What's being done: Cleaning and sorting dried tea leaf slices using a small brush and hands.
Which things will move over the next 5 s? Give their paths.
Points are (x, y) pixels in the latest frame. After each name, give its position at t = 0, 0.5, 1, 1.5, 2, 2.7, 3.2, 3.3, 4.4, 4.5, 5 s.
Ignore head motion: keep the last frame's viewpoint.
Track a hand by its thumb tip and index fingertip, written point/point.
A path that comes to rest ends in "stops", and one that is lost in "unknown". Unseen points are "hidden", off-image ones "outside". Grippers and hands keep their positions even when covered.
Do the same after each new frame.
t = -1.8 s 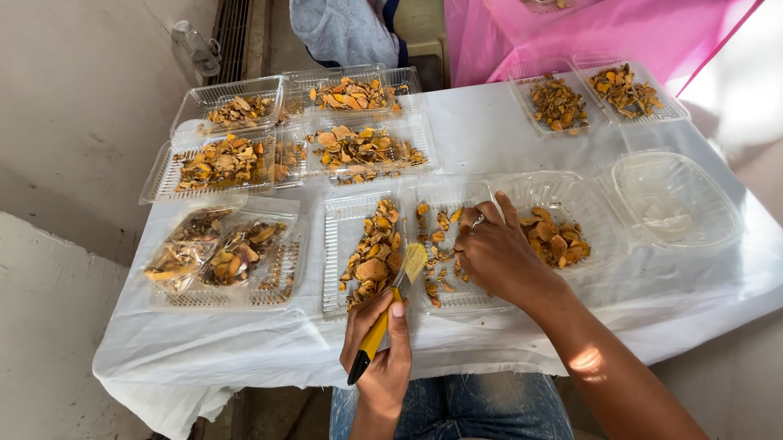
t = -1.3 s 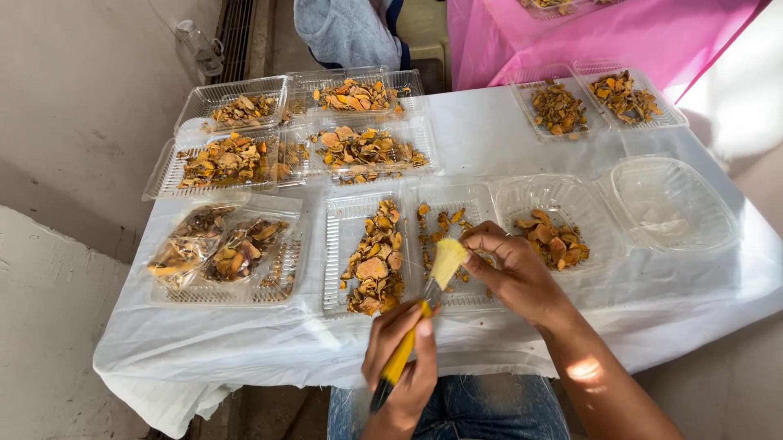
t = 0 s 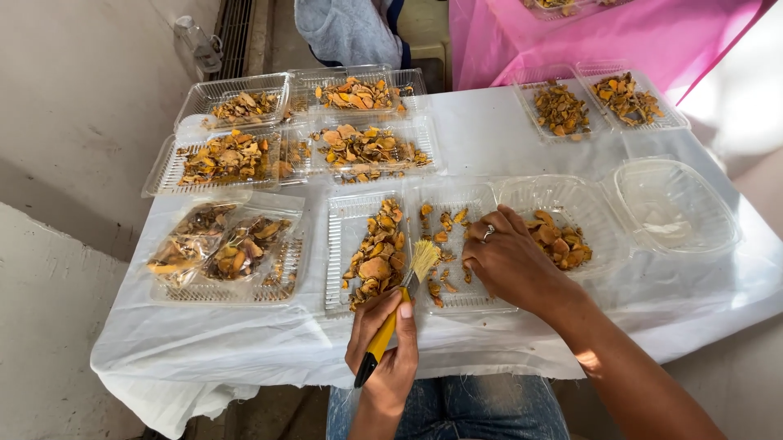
yellow-handled brush with black tip: (393, 318) (426, 322) (398, 317) (392, 315) (399, 321) (420, 315) (392, 316) (384, 316) (402, 321) (386, 319) (374, 323)
small dried orange slice: hidden (472, 245) (559, 223) hidden hidden hidden hidden hidden hidden hidden hidden
small dried orange slice: hidden hidden hidden (464, 269) (460, 261) (472, 256) hidden hidden hidden hidden hidden
small dried orange slice: hidden hidden hidden hidden hidden hidden hidden hidden (473, 251) (522, 234) hidden
left hand: (407, 310)/(399, 295) (440, 321)/(435, 308) (412, 310)/(406, 293) (408, 310)/(398, 295) (413, 316)/(405, 301) (431, 311)/(430, 300) (405, 310)/(397, 295) (397, 310)/(390, 295) (414, 316)/(411, 304) (400, 315)/(392, 302) (386, 316)/(379, 303)
right hand: (469, 262)/(474, 262) (479, 242)/(468, 235) (573, 228)/(561, 224) (485, 265)/(485, 255) (466, 270)/(467, 269) (483, 265)/(479, 260) (472, 274)/(476, 272) (457, 287)/(460, 282) (478, 258)/(473, 257) (528, 244)/(528, 235) (437, 300)/(432, 278)

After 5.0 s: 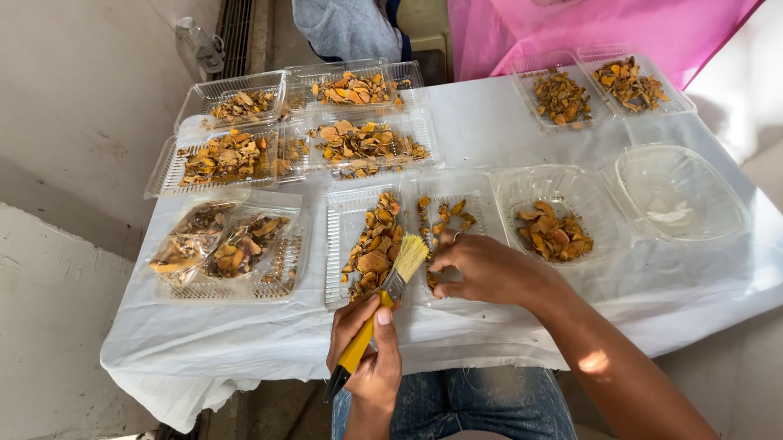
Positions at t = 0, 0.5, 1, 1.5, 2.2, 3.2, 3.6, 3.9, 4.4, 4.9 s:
yellow-handled brush with black tip: (372, 320) (375, 321) (417, 319) (378, 311) (385, 302) (417, 310) (403, 309) (380, 311) (362, 317) (374, 313)
small dried orange slice: hidden (432, 256) (458, 246) (551, 229) hidden hidden hidden hidden hidden hidden
small dried orange slice: hidden hidden hidden hidden hidden (468, 249) (513, 226) hidden hidden hidden
left hand: (383, 314)/(377, 301) (387, 316)/(380, 302) (426, 313)/(422, 303) (393, 304)/(385, 291) (400, 298)/(391, 283) (432, 306)/(426, 294) (414, 306)/(408, 293) (393, 307)/(386, 292) (374, 311)/(365, 296) (388, 307)/(379, 293)
right hand: (437, 296)/(431, 274) (440, 259)/(434, 253) (464, 258)/(459, 240) (561, 237)/(559, 235) (456, 223)/(440, 224) (475, 259)/(468, 256) (519, 238)/(518, 233) (543, 242)/(553, 239) (467, 217)/(450, 222) (460, 233)/(461, 241)

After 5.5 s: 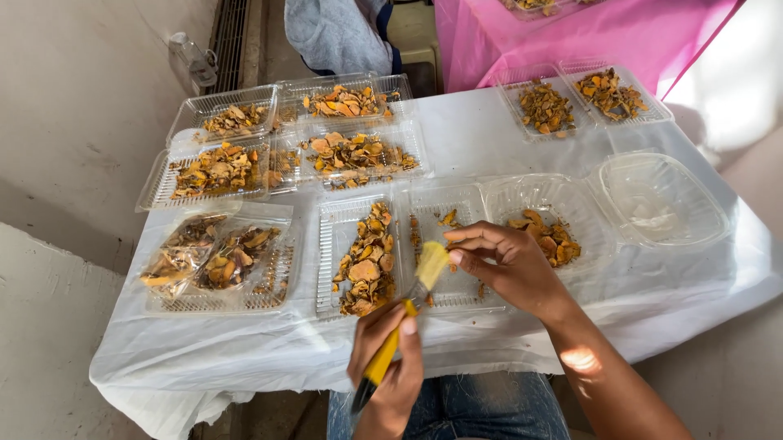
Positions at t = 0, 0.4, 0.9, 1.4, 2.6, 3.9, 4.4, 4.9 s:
yellow-handled brush with black tip: (398, 330) (392, 322) (380, 322) (400, 332) (401, 324) (397, 324) (387, 321) (378, 320)
small dried orange slice: (448, 248) (482, 240) hidden hidden hidden hidden hidden hidden
small dried orange slice: hidden hidden hidden (450, 263) (465, 254) (445, 255) (520, 233) hidden
left hand: (411, 326)/(403, 313) (405, 315)/(399, 303) (392, 316)/(383, 302) (414, 327)/(403, 313) (415, 316)/(408, 302) (407, 316)/(399, 304) (401, 311)/(391, 298) (390, 313)/(380, 301)
right hand: (453, 259)/(444, 238) (489, 249)/(486, 230) (456, 272)/(461, 271) (453, 258)/(456, 257) (474, 260)/(475, 254) (452, 262)/(452, 256) (528, 239)/(532, 234) (474, 245)/(433, 238)

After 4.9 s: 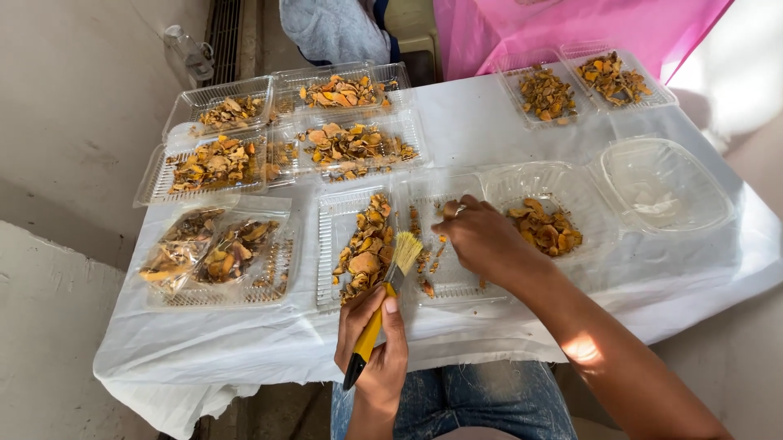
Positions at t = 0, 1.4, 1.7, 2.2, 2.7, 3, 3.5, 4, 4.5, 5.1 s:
yellow-handled brush with black tip: (380, 313) (385, 308) (383, 304) (390, 306) (390, 306) (389, 316) (401, 311) (409, 312) (393, 311) (395, 320)
small dried orange slice: hidden hidden hidden (451, 229) (448, 233) (435, 236) (445, 236) (484, 221) hidden hidden
small dried orange slice: hidden hidden hidden hidden hidden hidden hidden (482, 259) (482, 259) (468, 251)
left hand: (392, 305)/(382, 293) (399, 301)/(390, 287) (398, 298)/(387, 285) (401, 297)/(395, 285) (403, 299)/(395, 286) (400, 309)/(392, 295) (411, 308)/(400, 294) (423, 305)/(418, 294) (405, 305)/(399, 291) (409, 316)/(400, 299)
right hand: (476, 236)/(435, 230) (572, 236)/(566, 233) (484, 219)/(467, 209) (481, 220)/(465, 226) (479, 230)/(459, 234) (448, 246)/(444, 241) (455, 248)/(450, 237) (498, 234)/(492, 222) (493, 252)/(490, 248) (477, 250)/(471, 246)

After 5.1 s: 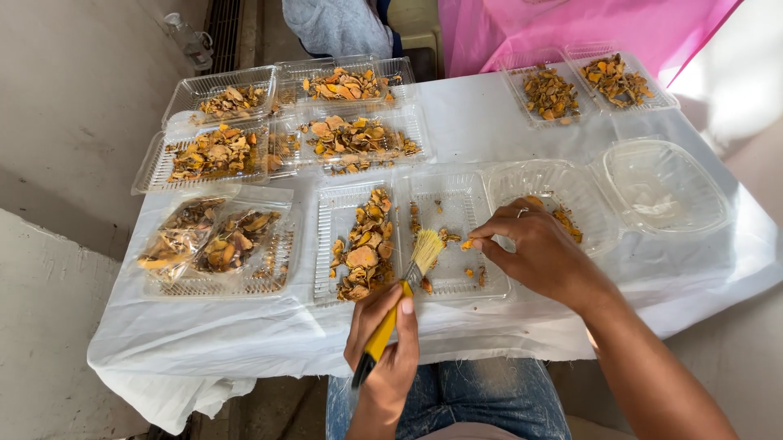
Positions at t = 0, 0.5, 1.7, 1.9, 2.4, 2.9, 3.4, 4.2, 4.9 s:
yellow-handled brush with black tip: (395, 310) (418, 310) (386, 306) (391, 314) (401, 314) (382, 304) (379, 304) (398, 308) (379, 309)
small dried orange slice: hidden hidden hidden hidden hidden hidden (439, 239) (498, 216) hidden
left hand: (409, 306)/(400, 290) (429, 306)/(426, 296) (398, 299)/(392, 285) (400, 313)/(390, 298) (412, 305)/(408, 294) (395, 295)/(383, 282) (392, 297)/(383, 284) (411, 301)/(405, 288) (392, 300)/(384, 288)
right hand: (477, 244)/(471, 240) (471, 248)/(468, 242) (456, 246)/(457, 244) (445, 250)/(447, 251) (462, 252)/(464, 249) (476, 235)/(469, 229) (460, 241)/(454, 248) (507, 225)/(504, 216) (485, 268)/(458, 271)

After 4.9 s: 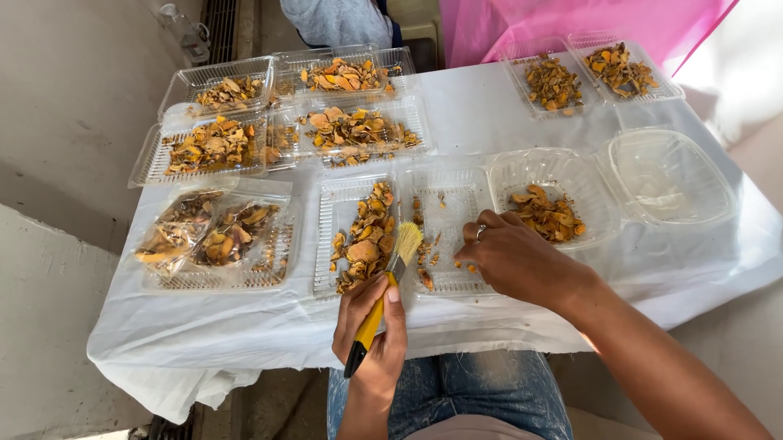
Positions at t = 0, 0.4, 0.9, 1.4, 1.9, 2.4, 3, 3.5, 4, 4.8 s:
yellow-handled brush with black tip: (380, 303) (383, 304) (381, 304) (401, 330) (408, 318) (375, 301) (387, 316) (380, 304) (358, 306) (361, 303)
small dried orange slice: (471, 268) (460, 266) (458, 270) (451, 239) (476, 233) hidden hidden hidden hidden hidden
small dried orange slice: hidden hidden hidden hidden hidden hidden (441, 238) (509, 219) hidden hidden
left hand: (393, 294)/(385, 282) (395, 294)/(389, 283) (394, 294)/(386, 282) (410, 333)/(401, 318) (422, 310)/(413, 298) (387, 294)/(378, 282) (393, 316)/(387, 304) (389, 296)/(385, 288) (369, 298)/(360, 285) (372, 295)/(365, 283)
right hand: (487, 261)/(460, 264) (471, 263)/(474, 271) (466, 265)/(462, 274) (459, 244)/(452, 240) (479, 235)/(475, 234) (464, 243)/(453, 226) (449, 245)/(440, 241) (518, 231)/(512, 226) (434, 277)/(427, 266) (419, 295)/(423, 287)

